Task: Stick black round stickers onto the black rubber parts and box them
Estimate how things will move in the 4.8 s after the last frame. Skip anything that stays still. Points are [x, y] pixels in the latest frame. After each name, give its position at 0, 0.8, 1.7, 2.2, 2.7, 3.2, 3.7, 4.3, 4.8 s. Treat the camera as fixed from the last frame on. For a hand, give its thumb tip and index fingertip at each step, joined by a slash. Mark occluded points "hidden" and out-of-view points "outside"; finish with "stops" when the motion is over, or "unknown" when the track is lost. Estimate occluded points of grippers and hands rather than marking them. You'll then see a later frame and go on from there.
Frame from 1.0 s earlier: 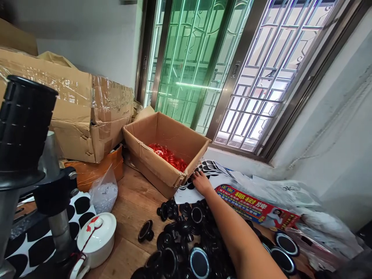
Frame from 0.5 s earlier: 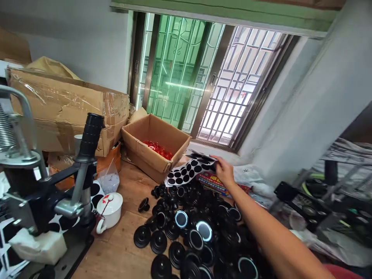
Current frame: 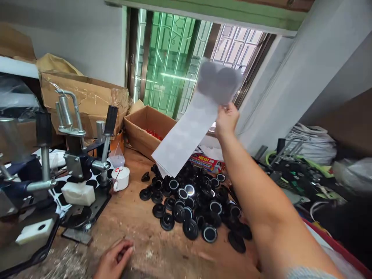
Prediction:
white sheets of black round stickers: [195, 120] outside outside outside stops
round black rubber part: hidden hidden hidden [191, 238] [190, 243] [191, 262] [170, 265] [161, 277] outside
round black rubber part: hidden hidden hidden hidden hidden hidden outside outside [200, 230]
round black rubber part: hidden hidden hidden hidden hidden hidden [209, 264] [190, 230] [190, 230]
left hand: [134, 246]/[134, 246] [111, 271]/[116, 257] outside outside outside outside/[125, 267] outside/[180, 254] [153, 261]/[163, 262] outside/[157, 264]
right hand: [221, 104]/[217, 100] outside outside [191, 238]/[188, 228] [185, 245]/[185, 234] [190, 264]/[187, 251] [214, 266]/[209, 254] outside/[192, 272] [189, 243]/[185, 237]

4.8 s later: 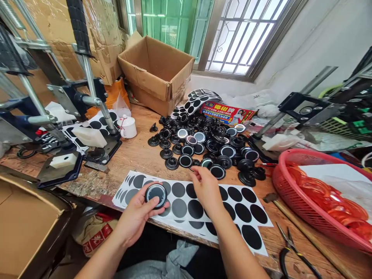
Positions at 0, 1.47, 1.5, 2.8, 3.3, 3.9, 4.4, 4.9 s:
round black rubber part: [156, 195] [171, 204] [172, 204] [172, 186] [180, 211] stops
black round sticker: hidden hidden hidden [209, 192] [180, 209] stops
left hand: [161, 196]/[160, 183] [170, 205]/[178, 204] [171, 206]/[179, 206] [170, 191]/[175, 176] [175, 217]/[179, 193] [173, 218]/[179, 194] [174, 217]/[178, 193] [173, 215]/[178, 193]
right hand: [194, 173]/[190, 169] [184, 186]/[180, 187] [184, 186]/[180, 187] [212, 193]/[211, 193] [194, 203]/[188, 198] [194, 204]/[189, 205] [192, 202]/[188, 206] [192, 202]/[188, 208]

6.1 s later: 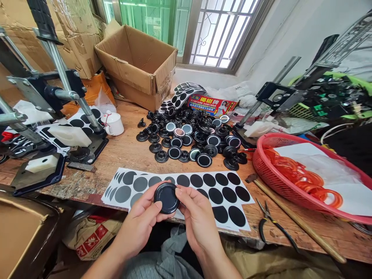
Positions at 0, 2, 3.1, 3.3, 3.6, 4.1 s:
round black rubber part: [167, 198] [168, 207] hidden hidden hidden hidden
round black rubber part: [204, 160] [204, 160] [182, 178] [140, 217] [136, 188] [136, 184]
left hand: [161, 198]/[166, 182] [154, 196]/[167, 191] unknown
right hand: [178, 189]/[177, 194] [159, 203]/[171, 200] [188, 175]/[188, 171] [152, 202]/[149, 198] [162, 193]/[157, 193] [160, 195]/[157, 194]

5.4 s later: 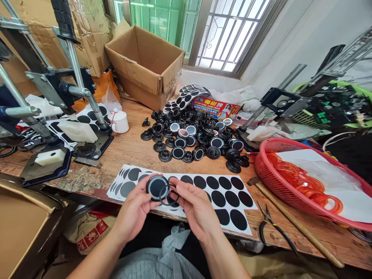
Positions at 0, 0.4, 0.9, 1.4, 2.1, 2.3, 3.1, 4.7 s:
round black rubber part: [158, 188] [165, 195] [166, 195] [166, 196] [166, 195] [167, 194] [165, 198] [150, 199]
black round sticker: [171, 195] [166, 194] [165, 195] [166, 197] [166, 196] [166, 194] [165, 198] [152, 198]
left hand: [154, 191]/[157, 175] [160, 201]/[165, 181] [160, 202]/[165, 181] [162, 203]/[165, 182] [162, 199]/[165, 181] [161, 198]/[166, 180] [160, 200]/[165, 184] [148, 205]/[153, 183]
right hand: [179, 185]/[176, 186] [176, 185]/[173, 185] [176, 186]/[173, 187] [176, 186]/[175, 189] [175, 186]/[173, 188] [174, 186]/[174, 187] [184, 190]/[174, 189] [149, 212]/[157, 188]

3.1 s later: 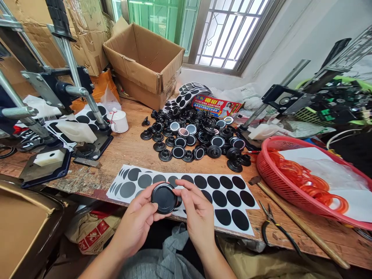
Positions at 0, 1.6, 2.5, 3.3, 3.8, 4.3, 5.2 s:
round black rubber part: [164, 198] [151, 199] hidden hidden hidden hidden hidden
round black rubber part: [165, 155] [165, 155] [149, 195] [163, 184] [162, 183] [162, 184] [177, 202]
black round sticker: [164, 198] [151, 198] hidden hidden hidden hidden hidden
left hand: [160, 201]/[164, 184] [147, 205]/[152, 183] unknown
right hand: [184, 190]/[174, 189] [148, 212]/[156, 188] [155, 183]/[153, 193] [179, 191]/[176, 191] [180, 192]/[176, 192] [178, 196]/[173, 193] [188, 191]/[184, 191]

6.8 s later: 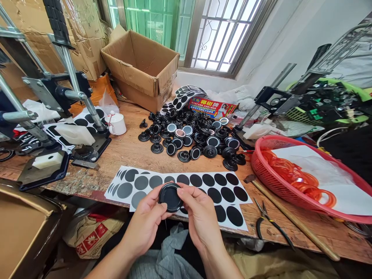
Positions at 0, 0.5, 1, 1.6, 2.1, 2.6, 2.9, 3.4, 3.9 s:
round black rubber part: [171, 197] [165, 191] [168, 196] [168, 196] [168, 197] [167, 197] [166, 198] [165, 198] [168, 202]
left hand: [169, 202]/[170, 183] [158, 197]/[161, 183] [162, 200]/[167, 183] [161, 200]/[166, 182] [164, 198]/[166, 180] [164, 198]/[166, 182] [162, 198]/[165, 184] [162, 197]/[166, 184] [164, 199]/[169, 188]
right hand: [179, 188]/[178, 193] [165, 221]/[161, 223] [179, 188]/[175, 191] [178, 186]/[176, 190] [177, 187]/[175, 191] [179, 189]/[175, 192] [185, 191]/[175, 190] [181, 199]/[179, 182] [174, 194]/[174, 189]

